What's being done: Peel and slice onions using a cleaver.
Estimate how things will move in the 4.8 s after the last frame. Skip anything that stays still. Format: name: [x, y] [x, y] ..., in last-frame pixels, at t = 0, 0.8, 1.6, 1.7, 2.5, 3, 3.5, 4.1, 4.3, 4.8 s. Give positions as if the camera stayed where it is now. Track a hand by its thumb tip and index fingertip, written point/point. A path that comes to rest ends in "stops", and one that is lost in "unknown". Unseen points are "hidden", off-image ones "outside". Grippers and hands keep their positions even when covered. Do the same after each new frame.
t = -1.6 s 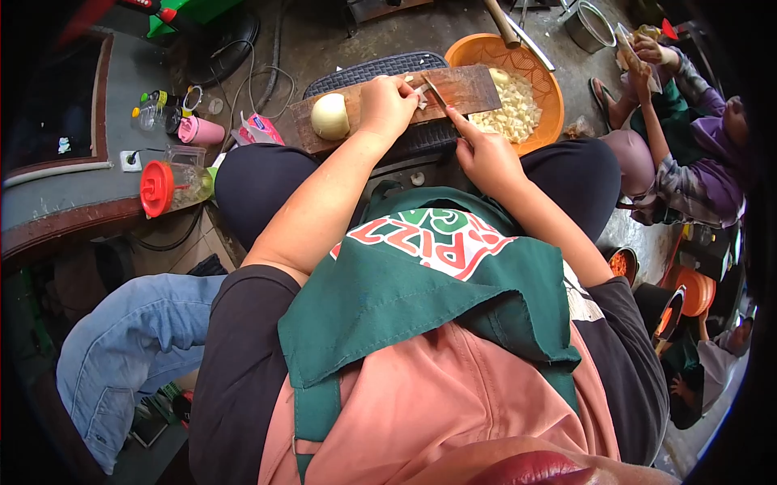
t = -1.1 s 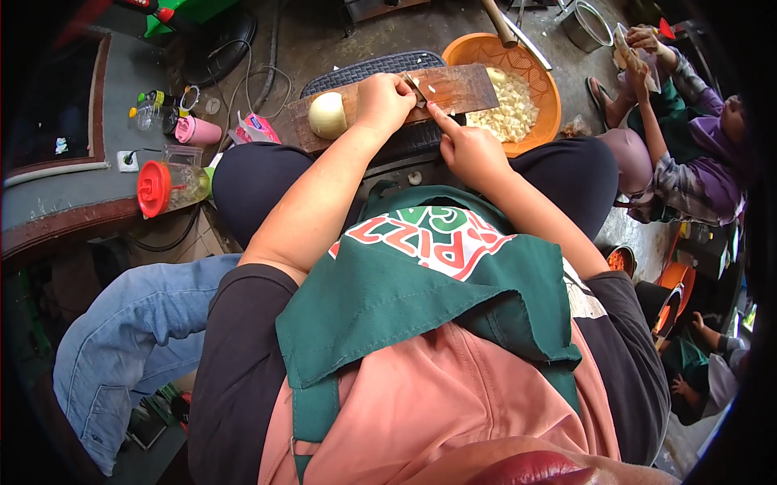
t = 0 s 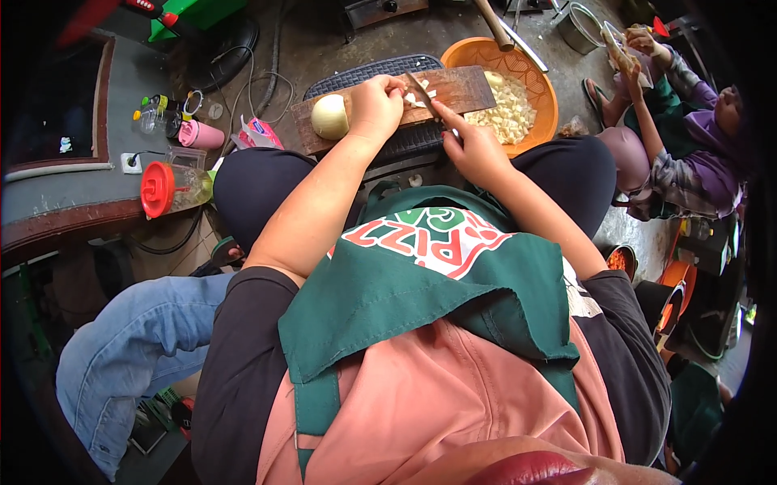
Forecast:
kitchen knife: [429, 101] [502, 86] [423, 103] [421, 102] [418, 102] [418, 110] [419, 99] [422, 108] [422, 109] [419, 98]
peeled onion half: [330, 116] [335, 116] [397, 99] [397, 99] [395, 102] [400, 105] stops
left hand: [396, 90]/[400, 87] [344, 88]/[336, 74] [406, 100]/[385, 79] [405, 98]/[381, 80] [405, 105]/[380, 90] [406, 108]/[382, 95] [404, 103]/[380, 92] [418, 93]/[381, 91] [418, 94]/[380, 91] [401, 94]/[378, 92]
right hand: [445, 136]/[433, 103] [507, 112]/[502, 83] [447, 143]/[436, 103] [447, 147]/[434, 106] [433, 133]/[441, 121] [429, 138]/[439, 132] [435, 131]/[447, 126] stops

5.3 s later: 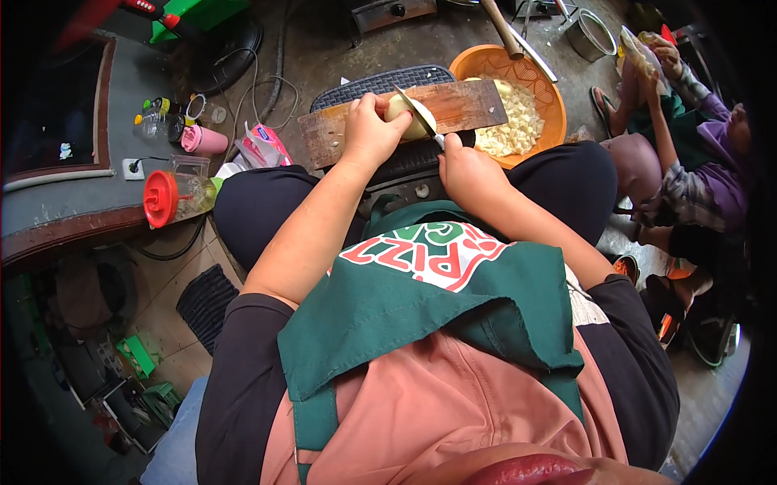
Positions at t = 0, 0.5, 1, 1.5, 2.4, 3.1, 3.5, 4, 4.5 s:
left hand: [402, 114]/[383, 108] [410, 114]/[388, 109] [416, 102]/[382, 99] [396, 111]/[382, 105] [405, 115]/[389, 115] [408, 99]/[382, 100] [398, 116]/[387, 108] stops
right hand: [441, 157]/[453, 153] [430, 149]/[442, 142] [434, 150]/[445, 142] [444, 161]/[458, 156] [429, 148]/[441, 143] [435, 148]/[447, 142] [440, 162]/[453, 157] [444, 163]/[445, 155] [422, 149]/[433, 146]

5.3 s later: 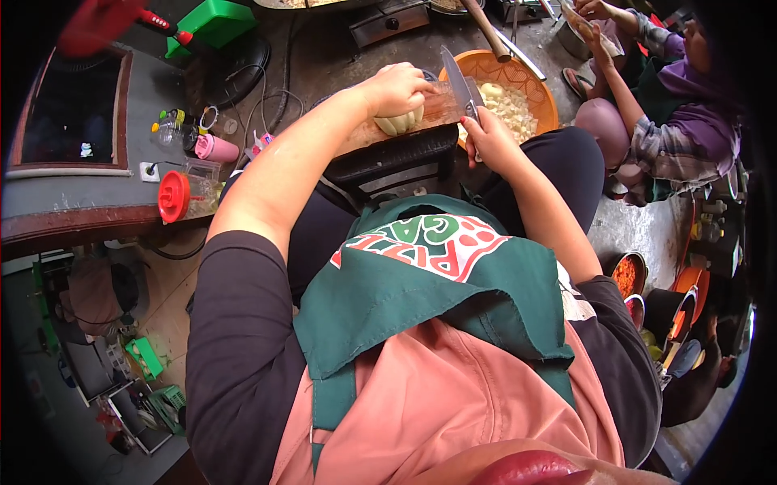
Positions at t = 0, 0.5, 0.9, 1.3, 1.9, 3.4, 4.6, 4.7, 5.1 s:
kitchen knife: [463, 92] [443, 116] [445, 113] [443, 112] [453, 110] [439, 112] stops
peeled onion half: [399, 115] [398, 112] [420, 105] stops
left hand: [417, 96]/[433, 90] [391, 133]/[407, 98] [423, 122]/[414, 86] [423, 122]/[416, 90] [424, 121]/[415, 88] [428, 118]/[413, 92] stops
right hand: [462, 118]/[466, 128] [454, 147]/[460, 150] [454, 148]/[462, 152] [450, 149]/[462, 149] [461, 139]/[472, 138] [446, 137]/[458, 133] [452, 138]/[461, 137] [453, 140]/[459, 138] [452, 137]/[463, 133]

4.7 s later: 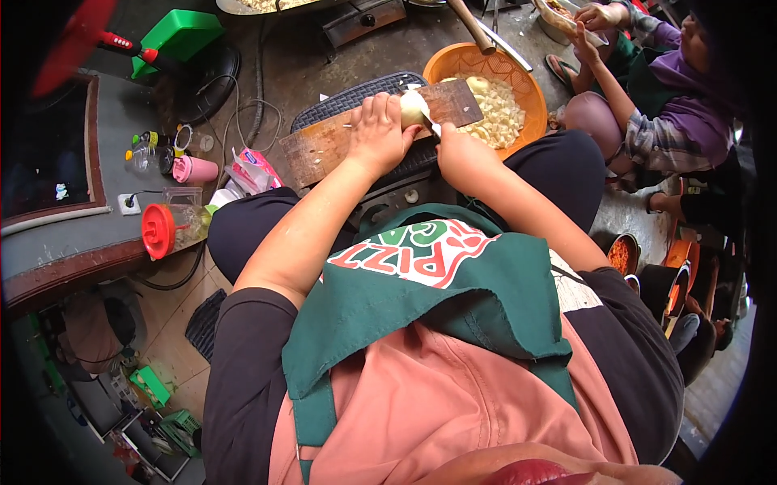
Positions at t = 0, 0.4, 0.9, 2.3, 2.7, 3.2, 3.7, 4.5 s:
kitchen knife: [425, 115] [428, 110] [462, 93] [418, 118] [484, 88] [444, 116] [432, 110] [435, 113]
right hand: [445, 145]/[450, 142] [443, 141]/[454, 135] [471, 123]/[483, 121] [430, 147]/[441, 140] [490, 116]/[498, 118] [454, 151]/[464, 145] [449, 139]/[455, 137] [455, 149]/[465, 147]

